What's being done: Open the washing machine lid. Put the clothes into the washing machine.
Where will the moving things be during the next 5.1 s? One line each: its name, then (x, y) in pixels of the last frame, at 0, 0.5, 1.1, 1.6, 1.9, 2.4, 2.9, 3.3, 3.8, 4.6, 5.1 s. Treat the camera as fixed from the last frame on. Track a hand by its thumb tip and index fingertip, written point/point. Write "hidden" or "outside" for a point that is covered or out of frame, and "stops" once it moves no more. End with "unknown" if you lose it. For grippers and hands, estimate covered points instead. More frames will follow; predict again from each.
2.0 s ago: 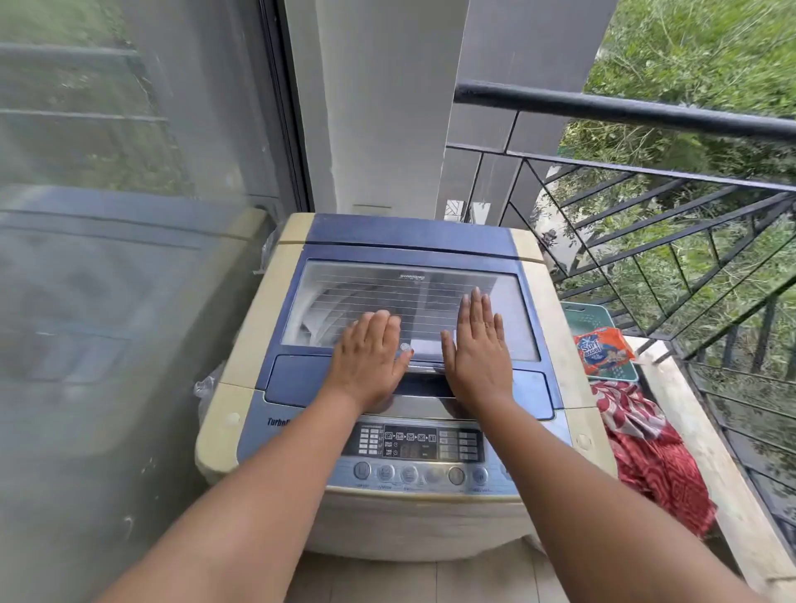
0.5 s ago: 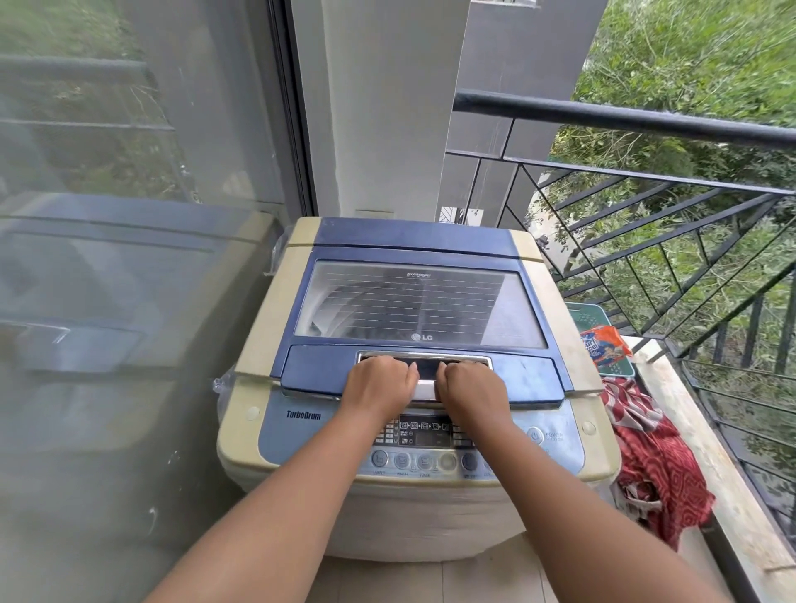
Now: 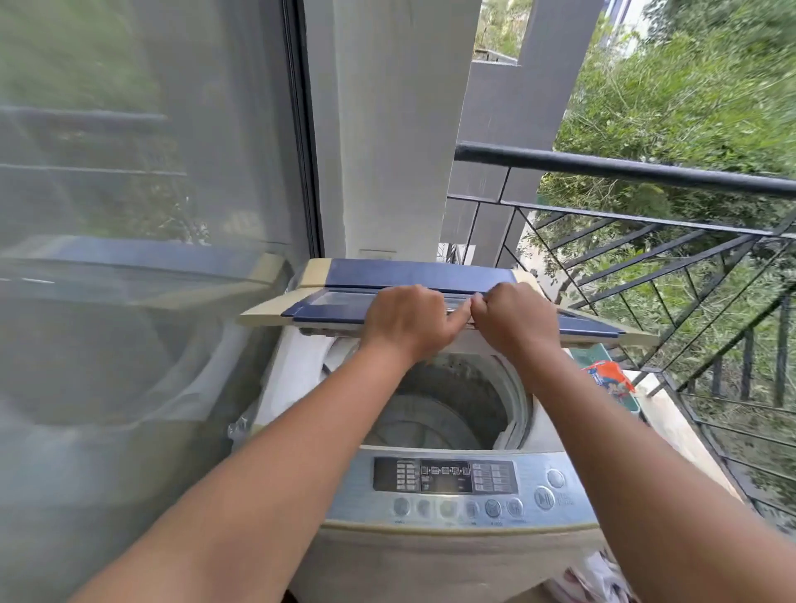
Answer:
washing machine lid: (453, 302) (448, 237) (445, 206) (443, 209) (446, 212) (437, 222) stops
red and white leaf-patterned curtain: (655, 476) (655, 476) (655, 476) (655, 476) (655, 476) (655, 476) (655, 476) (655, 476) (655, 476) (655, 476) (624, 478)
left hand: (472, 296)/(427, 320) (471, 160)/(435, 177) (442, 134)/(426, 148) (445, 151)/(437, 129) (432, 167)/(434, 130) (435, 231)/(422, 188) (417, 342)/(400, 301) (452, 372)/(430, 331) (611, 396)/(576, 353) (629, 451)/(569, 450) (601, 448)/(560, 453)
right hand: (484, 292)/(493, 309) (480, 165)/(491, 181) (471, 86)/(485, 105) (468, 138)/(477, 118) (467, 162)/(498, 129) (456, 236)/(483, 199) (452, 342)/(475, 307) (480, 370)/(500, 333) (626, 400)/(631, 372) (669, 454)/(712, 468) (642, 474)/(648, 470)

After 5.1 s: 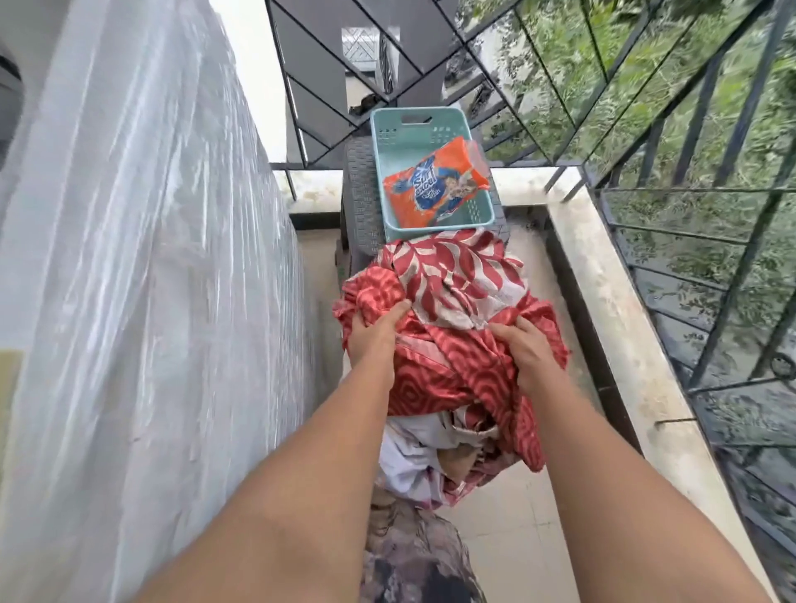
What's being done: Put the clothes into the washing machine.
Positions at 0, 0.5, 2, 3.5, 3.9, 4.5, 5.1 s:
red and white leaf-patterned curtain: (450, 336) (461, 325) hidden outside stops
left hand: (408, 297)/(362, 311) (401, 292)/(387, 301) unknown

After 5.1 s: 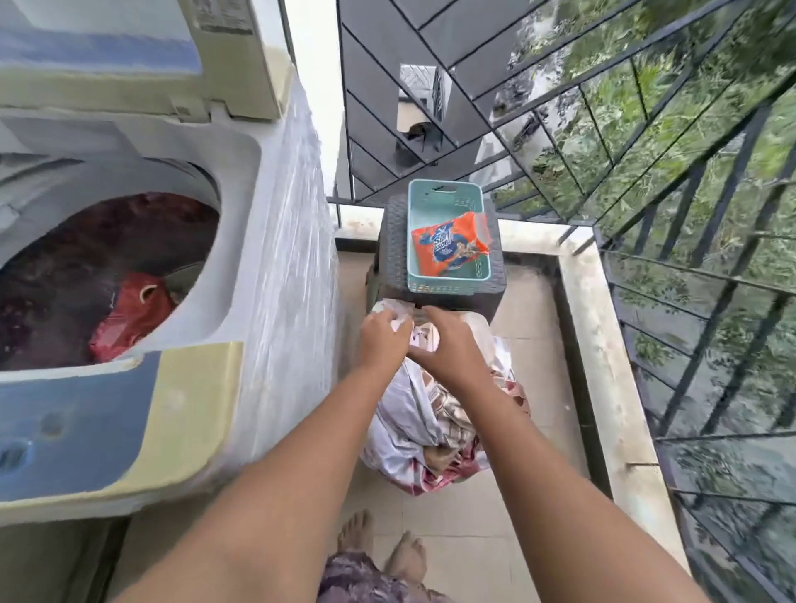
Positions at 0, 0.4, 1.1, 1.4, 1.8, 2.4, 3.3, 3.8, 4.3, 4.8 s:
white and beige cloth bundle: (429, 404) (435, 390) (432, 374) (446, 377) (476, 377) (567, 240) outside (106, 229) (94, 241) (106, 295)
left hand: (407, 323)/(398, 318) (419, 351)/(364, 348) (427, 363)/(399, 345) (438, 361)/(409, 341) (480, 370)/(439, 327) (626, 351)/(549, 266) outside (59, 274)/(15, 227) outside (6, 239)/(55, 208)
right hand: (399, 349)/(416, 314) (418, 369)/(467, 334) (442, 379)/(443, 350) (459, 377)/(463, 350) (511, 397)/(521, 370) (626, 351)/(699, 299) outside (227, 196)/(259, 176) (215, 172)/(229, 175) (153, 279)/(131, 280)

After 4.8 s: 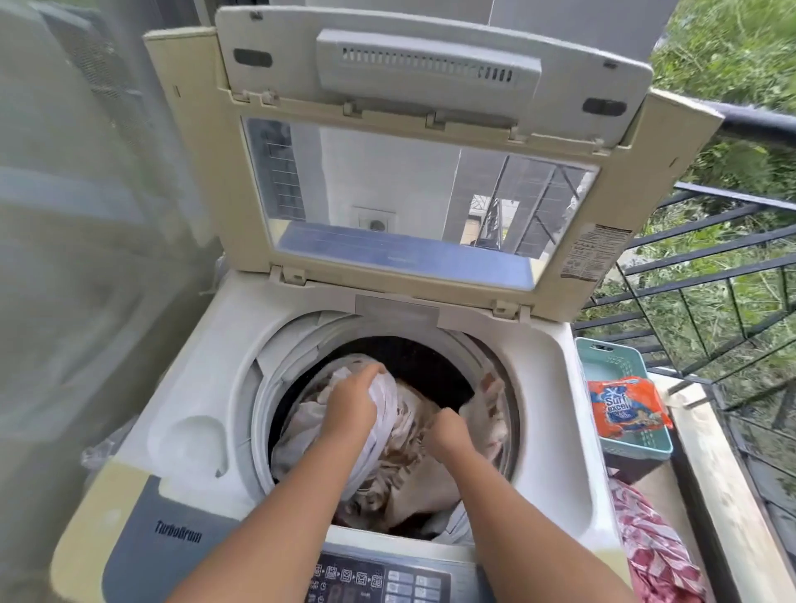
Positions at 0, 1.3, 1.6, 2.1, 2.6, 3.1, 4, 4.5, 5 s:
white and beige cloth bundle: (396, 441) (369, 448) stops
pinkish-red and white leaf-patterned curtain: (653, 547) (653, 547) (653, 547) (639, 585) (628, 572) (612, 579) (739, 583) outside (574, 392)
left hand: (355, 392)/(382, 366) (674, 448)/(677, 433) (705, 519)/(672, 513) (591, 585)/(525, 600) (588, 553)/(553, 561) (596, 584)/(573, 575) (709, 585)/(676, 549) outside/(765, 477) (464, 322)/(453, 317)
right hand: (432, 431)/(432, 436) (679, 480)/(677, 478) (705, 538)/(716, 535) (674, 543)/(705, 543) (630, 567)/(623, 548) (658, 579)/(690, 573) outside/(736, 585) outside (607, 408)/(566, 372)

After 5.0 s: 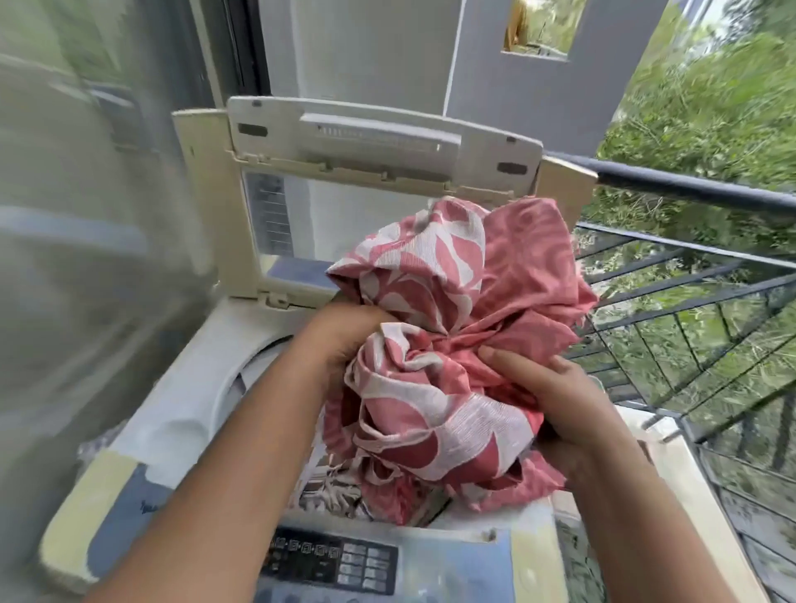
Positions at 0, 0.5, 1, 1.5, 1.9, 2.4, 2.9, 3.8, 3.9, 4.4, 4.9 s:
pinkish-red and white leaf-patterned curtain: (454, 354) (357, 412) (353, 456) (354, 461) (347, 452) stops
olive green cloth: hidden (582, 548) (582, 548) (582, 548) (582, 548) (582, 548) (582, 548) (582, 548) (643, 590) (608, 590) (628, 577)
left hand: (396, 321)/(384, 314) (321, 415)/(314, 399) (329, 476)/(318, 444) (357, 437)/(334, 388) (371, 395)/(354, 375) (496, 401)/(481, 410) (665, 477)/(638, 475) (561, 557)/(555, 563) (553, 558)/(539, 564) (550, 567)/(518, 569) (555, 569)/(555, 577)
right hand: (481, 368)/(472, 358) (373, 429)/(378, 424) (382, 475)/(388, 473) (384, 462)/(408, 431) (403, 409)/(406, 406) (500, 430)/(499, 433) (669, 498)/(654, 486) (611, 591)/(626, 587) (588, 587)/(619, 590) (552, 598)/(574, 574) outside/(592, 595)

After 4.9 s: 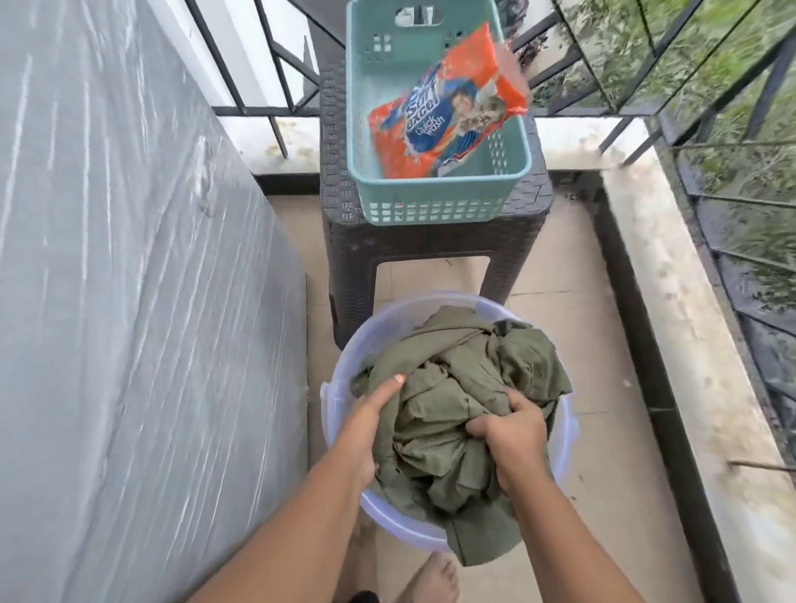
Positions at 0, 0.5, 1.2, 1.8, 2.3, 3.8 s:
olive green cloth: (458, 416) (519, 413) hidden hidden hidden outside
left hand: (408, 376)/(416, 383) (415, 369)/(413, 364) unknown
right hand: (468, 431)/(471, 397) (539, 447)/(526, 362) unknown

